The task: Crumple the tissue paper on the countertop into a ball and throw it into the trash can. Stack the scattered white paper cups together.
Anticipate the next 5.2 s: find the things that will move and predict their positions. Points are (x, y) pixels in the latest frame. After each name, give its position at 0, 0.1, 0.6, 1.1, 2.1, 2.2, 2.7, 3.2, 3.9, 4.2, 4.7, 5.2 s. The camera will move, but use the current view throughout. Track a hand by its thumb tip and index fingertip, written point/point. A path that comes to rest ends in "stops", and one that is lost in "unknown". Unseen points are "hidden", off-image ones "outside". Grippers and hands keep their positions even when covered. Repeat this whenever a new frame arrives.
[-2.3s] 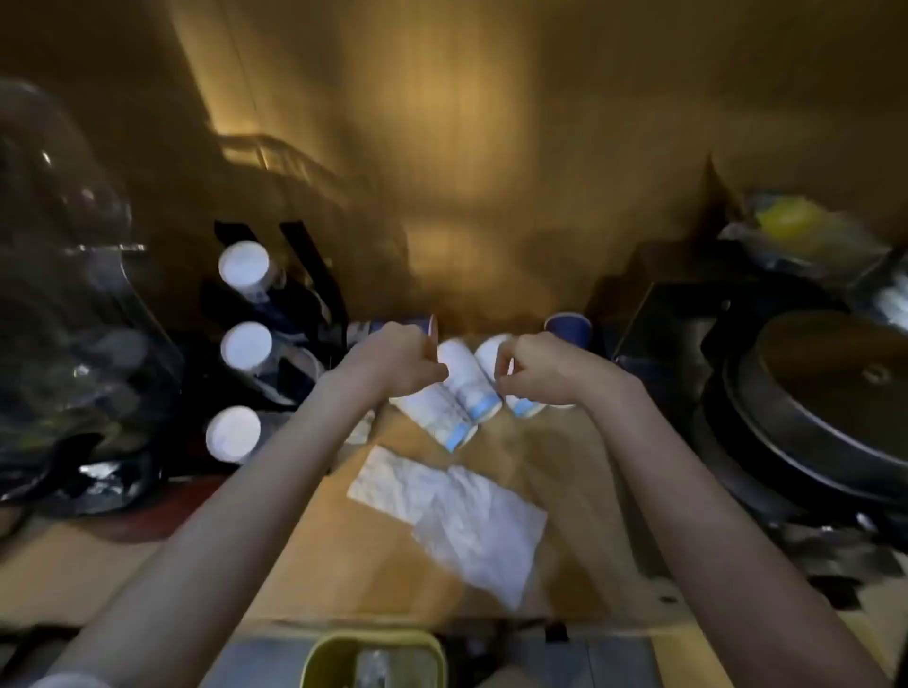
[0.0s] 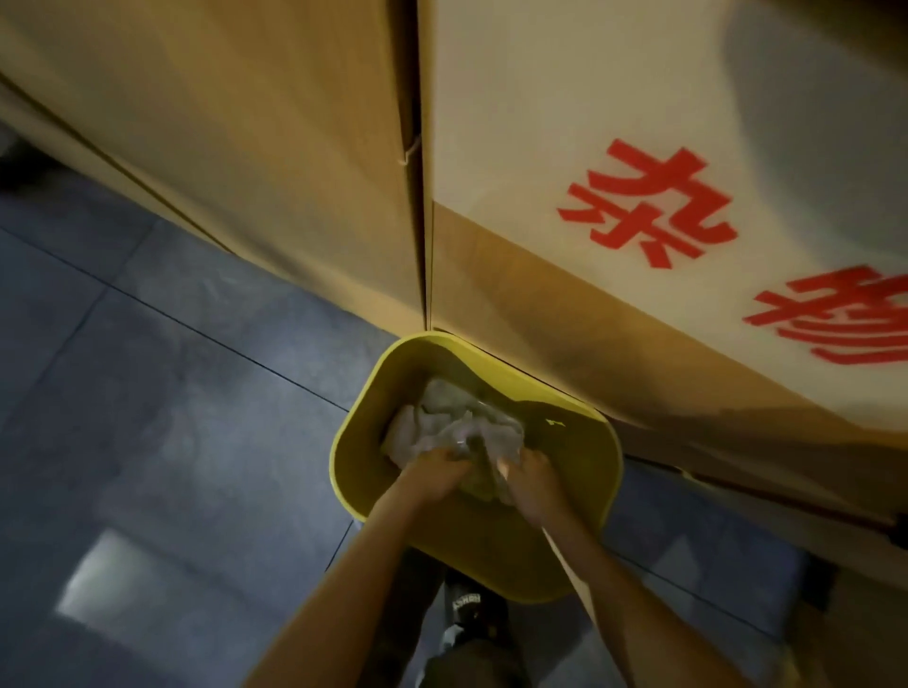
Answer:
left hand: (471, 459)/(469, 453) (465, 462)/(451, 449) (546, 440)/(518, 508) unknown
right hand: (504, 460)/(509, 449) (510, 458)/(517, 446) (597, 457)/(588, 484) unknown

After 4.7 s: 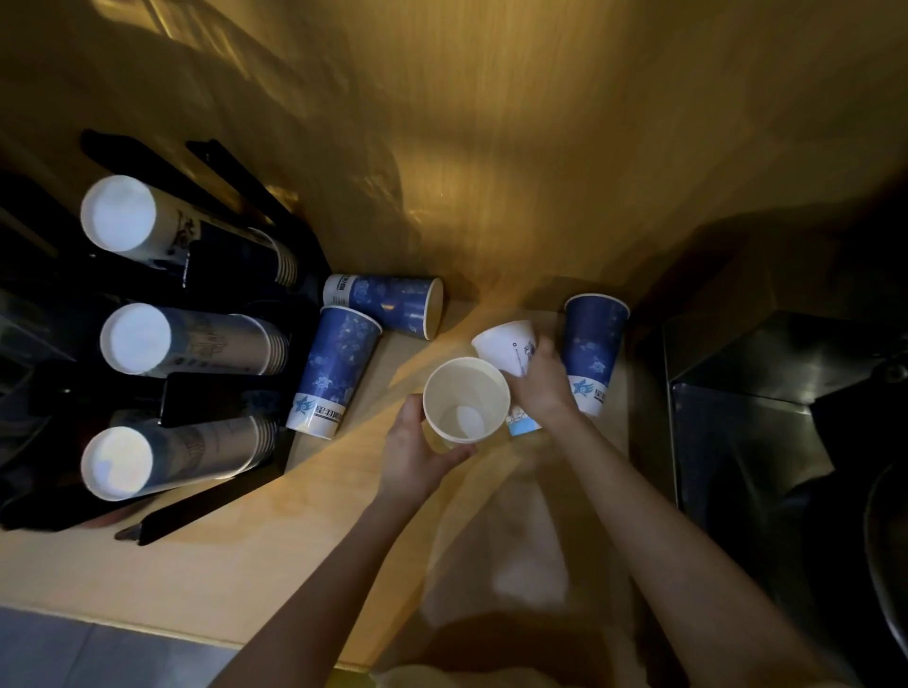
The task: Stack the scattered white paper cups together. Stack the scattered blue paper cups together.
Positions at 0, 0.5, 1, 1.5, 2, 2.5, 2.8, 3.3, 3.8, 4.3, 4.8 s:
white paper cup: (467, 400) (442, 404) hidden hidden hidden hidden hidden hidden hidden hidden hidden
white paper cup: (458, 440) (457, 437) (463, 435) (492, 442) (590, 505) (586, 506) (582, 497) stops
white paper cup: (512, 363) (485, 330) (467, 395) (507, 409) (628, 486) (629, 497) (627, 490) stops
blue paper cup: (333, 372) (333, 372) (333, 372) (333, 372) (333, 372) (333, 372) (333, 372) (356, 335) (358, 347) (404, 348) (442, 379)
blue paper cup: (386, 304) (386, 304) (386, 304) (386, 304) (386, 304) (386, 304) (386, 304) (386, 304) (385, 299) (453, 298) (488, 267)
left hand: (474, 446)/(435, 395) (476, 449)/(437, 400) (476, 445)/(434, 394) (506, 455)/(481, 370) (621, 540)/(604, 436) (570, 504)/(573, 425) (465, 415)/(453, 369) (367, 345)/(326, 300) (371, 362)/(318, 315) (406, 385)/(368, 309) (451, 424)/(411, 352)
right hand: (489, 373)/(536, 338) (480, 346)/(547, 256) (456, 445)/(499, 373) (503, 460)/(551, 395) (613, 540)/(673, 488) (649, 506)/(680, 480) (566, 409)/(588, 371) (412, 309)/(431, 310) (409, 291)/(421, 333) (456, 291)/(481, 309) (486, 287)/(548, 229)

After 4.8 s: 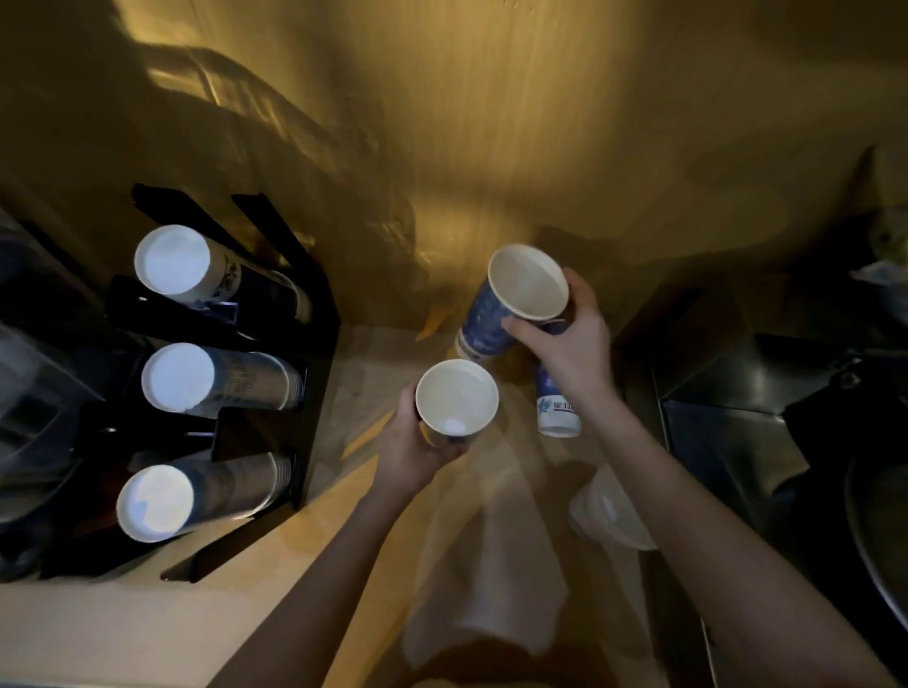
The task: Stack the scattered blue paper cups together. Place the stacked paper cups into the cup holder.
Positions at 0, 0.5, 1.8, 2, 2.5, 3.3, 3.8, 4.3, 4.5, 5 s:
blue paper cup: (455, 407) (447, 427) (452, 439) (452, 439) (452, 436) (448, 434) (416, 344) (277, 227) (156, 170) (120, 194)
blue paper cup: (508, 302) (467, 369) (458, 395) (458, 394) (457, 394) (451, 428) (435, 391) (246, 385) hidden hidden
blue paper cup: (556, 399) (556, 399) (562, 374) (554, 368) (516, 276) (460, 389) (442, 422) (230, 401) hidden hidden
left hand: (472, 449)/(430, 382) (471, 445)/(431, 380) (466, 445)/(425, 385) (468, 446)/(427, 384) (470, 446)/(431, 386) (472, 447)/(425, 385) (420, 385)/(431, 331) (163, 270)/(157, 188) (61, 181)/outside (33, 155)/outside
right hand: (507, 319)/(556, 268) (466, 400)/(499, 313) (541, 378)/(558, 387) (539, 369)/(550, 379) (500, 327)/(528, 276) (454, 432)/(479, 356) (465, 332)/(422, 378) (247, 345)/(289, 210) (136, 300)/(173, 131) (135, 285)/(126, 161)

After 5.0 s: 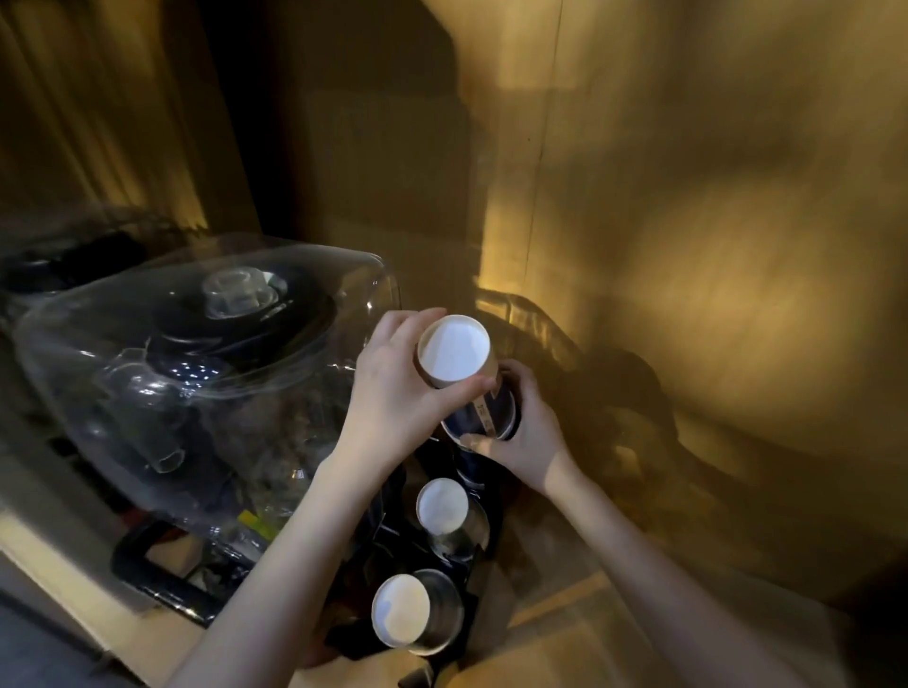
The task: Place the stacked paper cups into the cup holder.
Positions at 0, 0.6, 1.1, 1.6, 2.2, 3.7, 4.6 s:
white paper cup: hidden hidden hidden hidden outside (412, 567) (417, 597)
blue paper cup: (467, 379) (478, 409) (476, 409) (471, 422) stops
left hand: (493, 375)/(449, 303) (499, 418)/(474, 366) (497, 417)/(464, 372) (706, 619)/(696, 551) outside (372, 687)/(360, 513) (403, 643)/(397, 556)
right hand: (460, 437)/(489, 366) (482, 434)/(497, 391) (494, 433)/(503, 402) (727, 608)/(736, 557) outside (350, 672)/(420, 568) (400, 638)/(416, 584)

